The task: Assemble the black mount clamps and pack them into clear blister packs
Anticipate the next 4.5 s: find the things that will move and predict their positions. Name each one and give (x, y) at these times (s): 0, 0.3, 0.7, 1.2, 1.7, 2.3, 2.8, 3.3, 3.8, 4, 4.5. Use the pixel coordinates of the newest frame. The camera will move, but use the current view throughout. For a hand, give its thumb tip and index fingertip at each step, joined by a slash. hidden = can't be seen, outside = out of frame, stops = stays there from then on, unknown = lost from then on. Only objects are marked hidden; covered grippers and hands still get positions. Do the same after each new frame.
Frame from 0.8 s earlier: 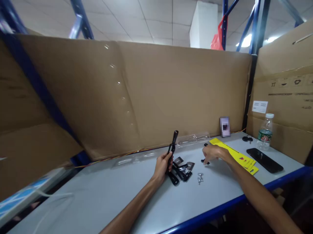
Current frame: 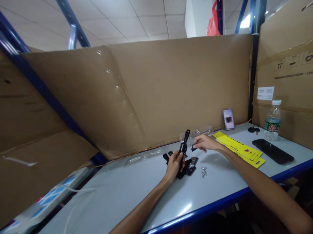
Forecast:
small black cap plate: (194, 148) (203, 151) hidden hidden hidden hidden hidden hidden hidden hidden (203, 149)
flat shiny metal blade: (194, 161) (194, 161) (194, 161) (194, 159) (191, 145) (190, 146) (189, 151) (187, 151) stops
right hand: (193, 147)/(196, 146) (202, 149)/(204, 150) (196, 156)/(198, 152) (195, 165)/(194, 155) (191, 148)/(195, 148) (189, 148)/(192, 147) (187, 151)/(191, 148) (187, 151)/(189, 149) (187, 150)/(188, 149) (187, 151)/(189, 149) (195, 138)/(195, 139)

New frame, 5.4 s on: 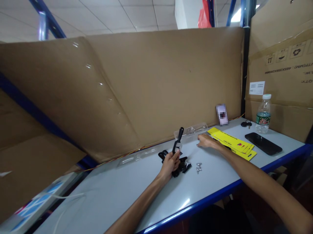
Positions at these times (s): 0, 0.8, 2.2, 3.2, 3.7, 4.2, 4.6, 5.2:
small black cap plate: hidden (188, 140) (178, 146) (178, 147) (180, 146) (181, 148) (181, 149) (181, 150)
small silver thumb screw: hidden hidden (199, 166) (188, 144) (182, 143) (182, 144) (182, 145) (182, 147)
right hand: (199, 147)/(199, 143) (187, 138)/(190, 140) (197, 164)/(200, 161) (189, 150)/(189, 150) (182, 142)/(184, 143) (183, 150)/(181, 150) stops

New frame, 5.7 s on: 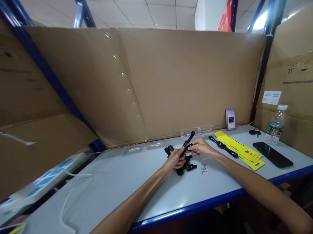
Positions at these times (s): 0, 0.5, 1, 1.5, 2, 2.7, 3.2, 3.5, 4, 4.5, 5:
small silver thumb screw: (189, 147) (191, 143) (189, 145) (189, 144) (187, 144) (188, 144) (188, 144) (188, 144) (189, 145) (194, 150) (193, 146)
left hand: (187, 146)/(187, 153) (185, 144)/(188, 151) (185, 143)/(186, 154) (189, 146)/(190, 152) (189, 147)/(186, 154) (188, 145)/(185, 153) (188, 146)/(184, 154) (187, 145)/(184, 155) stops
right hand: (187, 149)/(191, 149) (191, 141)/(192, 143) (189, 145)/(191, 144) (187, 143)/(192, 140) (187, 144)/(189, 143) (190, 146)/(189, 147) (185, 144)/(190, 146) (184, 143)/(188, 145) (186, 145)/(191, 148) (194, 152)/(194, 151) (199, 157)/(197, 159)

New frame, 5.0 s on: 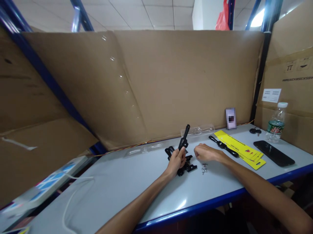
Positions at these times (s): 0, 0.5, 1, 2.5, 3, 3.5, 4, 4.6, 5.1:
black two-handled clamp body: (183, 142) (185, 144) (186, 146) (187, 151) stops
small black cap plate: (184, 143) (187, 145) (188, 147) hidden (190, 152) stops
left hand: (187, 146)/(182, 156) (188, 147)/(184, 156) (191, 148)/(186, 156) (191, 151)/(186, 158) stops
right hand: (200, 158)/(197, 159) (191, 141)/(192, 141) (188, 146)/(188, 148) (189, 147)/(190, 147) (188, 147)/(188, 145) (190, 145)/(187, 145) (189, 148)/(190, 149) (188, 151)/(191, 150) (189, 146)/(191, 150)

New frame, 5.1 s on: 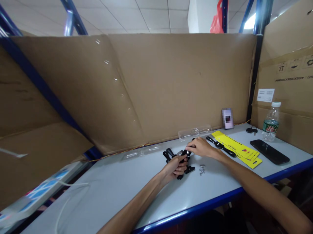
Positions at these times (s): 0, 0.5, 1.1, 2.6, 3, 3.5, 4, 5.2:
right hand: (186, 148)/(188, 151) (188, 152)/(190, 154) stops

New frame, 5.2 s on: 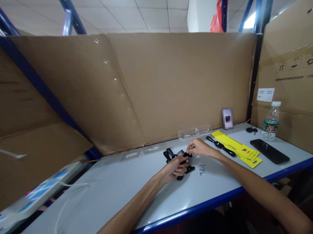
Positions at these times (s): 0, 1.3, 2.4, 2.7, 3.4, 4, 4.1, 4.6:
black two-handled clamp body: (184, 155) (184, 155) (184, 154) (185, 154) (181, 144) stops
small black cap plate: (187, 155) (187, 155) (187, 155) (186, 155) (183, 145) (183, 145) (182, 146) (185, 146)
small silver thumb screw: (189, 153) (189, 152) hidden hidden (186, 147) (186, 147) (185, 147) (187, 144)
left hand: (189, 158)/(186, 161) (189, 158)/(185, 161) (190, 158)/(186, 162) (189, 158)/(186, 161) (186, 148)/(182, 155) (185, 148)/(183, 156) (185, 148)/(182, 156) (186, 150)/(183, 159)
right hand: (188, 152)/(186, 153) (188, 147)/(185, 149) (187, 148)/(183, 150) (187, 148)/(182, 150) (186, 148)/(189, 150) (185, 149)/(188, 152) (184, 149)/(189, 151) (185, 144)/(186, 147)

